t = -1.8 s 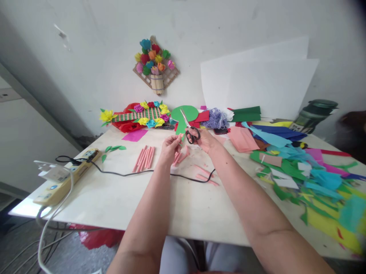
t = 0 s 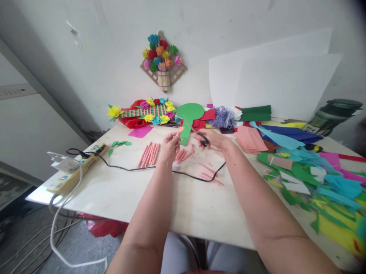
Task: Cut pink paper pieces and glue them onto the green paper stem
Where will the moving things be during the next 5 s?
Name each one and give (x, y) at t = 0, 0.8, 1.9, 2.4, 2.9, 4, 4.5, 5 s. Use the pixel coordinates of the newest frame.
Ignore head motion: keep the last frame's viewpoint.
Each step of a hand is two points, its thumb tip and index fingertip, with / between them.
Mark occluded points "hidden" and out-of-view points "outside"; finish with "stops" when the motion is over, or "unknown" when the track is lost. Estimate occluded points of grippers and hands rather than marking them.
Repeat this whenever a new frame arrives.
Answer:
black-handled scissors: (197, 134) (196, 141) (193, 141) (198, 129) (197, 129) (212, 125) (232, 140) (233, 143)
pink rolled paper stick: (180, 133) (182, 135) (181, 137) (179, 140) (186, 143) (184, 140) (189, 141) (189, 143)
left hand: (181, 133)/(179, 135) (183, 135)/(181, 139) (183, 135)/(181, 140) (180, 139)/(181, 140) (187, 142)/(185, 143) (186, 137)/(186, 140) (186, 136)/(189, 141) (187, 137)/(184, 142)
right hand: (191, 137)/(196, 139) (189, 145)/(194, 146) (189, 147)/(192, 146) (193, 137)/(195, 136) (188, 140)/(190, 131) (203, 133)/(208, 129) (232, 142)/(235, 141) (228, 135)/(227, 136)

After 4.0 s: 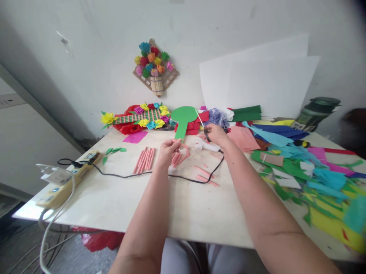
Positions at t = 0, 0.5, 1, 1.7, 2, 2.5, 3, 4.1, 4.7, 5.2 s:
black-handled scissors: (204, 128) (225, 140) (225, 144) (225, 144) (225, 144) (225, 144) (225, 144) (225, 144) hidden hidden
white hot glue gun: (205, 145) (205, 145) (205, 145) (205, 145) (205, 145) (204, 144) (203, 144) (201, 126) stops
pink rolled paper stick: (178, 143) (183, 144) (183, 146) (178, 142) (179, 139) (176, 141) (168, 138) (175, 141) stops
left hand: (180, 140)/(181, 144) (180, 140)/(183, 145) (181, 140)/(179, 145) (175, 138)/(177, 141) (179, 141)/(180, 142) (175, 138)/(175, 140) (168, 137)/(168, 138) (178, 141)/(177, 143) stops
right hand: (197, 136)/(202, 132) (226, 143)/(228, 141) (221, 136)/(220, 137) (179, 145)/(181, 149) (176, 143)/(175, 147) (187, 140)/(187, 143) (210, 148)/(208, 142) (196, 134)/(199, 135) (193, 138)/(201, 139) (195, 138)/(203, 140)

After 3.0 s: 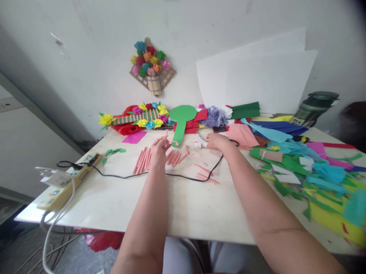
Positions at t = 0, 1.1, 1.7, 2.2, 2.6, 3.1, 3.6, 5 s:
white hot glue gun: (202, 142) (199, 124) (199, 127) stops
pink rolled paper stick: (166, 137) (174, 140) stops
left hand: (167, 137)/(167, 137) (177, 140)/(176, 142) stops
right hand: (209, 146)/(207, 140) (194, 133)/(197, 133) (192, 137)/(199, 138) stops

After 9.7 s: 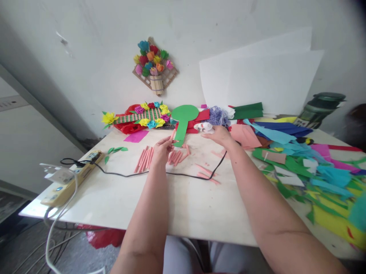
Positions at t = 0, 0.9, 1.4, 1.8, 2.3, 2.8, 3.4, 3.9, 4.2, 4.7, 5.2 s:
white hot glue gun: (205, 128) (208, 146) stops
left hand: (174, 140)/(173, 138) (174, 138)/(172, 136) (170, 138)/(169, 135) (169, 140)/(167, 138) (169, 141)/(164, 138) (168, 141)/(164, 139) (168, 140)/(164, 139) (167, 140)/(164, 140) (163, 139)/(162, 138) stops
right hand: (203, 135)/(206, 132) (208, 135)/(208, 136) (187, 135)/(186, 135) (180, 133)/(179, 132) (177, 147)/(176, 146) (169, 157)/(168, 157) (168, 157)/(167, 158) (169, 156)/(168, 157) (170, 155)/(169, 156) (173, 151)/(173, 147) (170, 151)/(172, 143)

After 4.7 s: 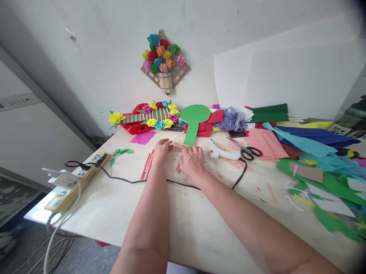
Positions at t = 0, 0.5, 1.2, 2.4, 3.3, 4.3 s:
left hand: (171, 142)/(169, 139) (171, 143)/(170, 138) (171, 143)/(170, 138) (175, 144)/(171, 139) (175, 144)/(172, 138) (179, 145)/(173, 138)
right hand: (183, 158)/(182, 152) (179, 157)/(182, 147) (177, 159)/(181, 148) (176, 161)/(181, 148) (177, 158)/(180, 148) (188, 156)/(187, 142)

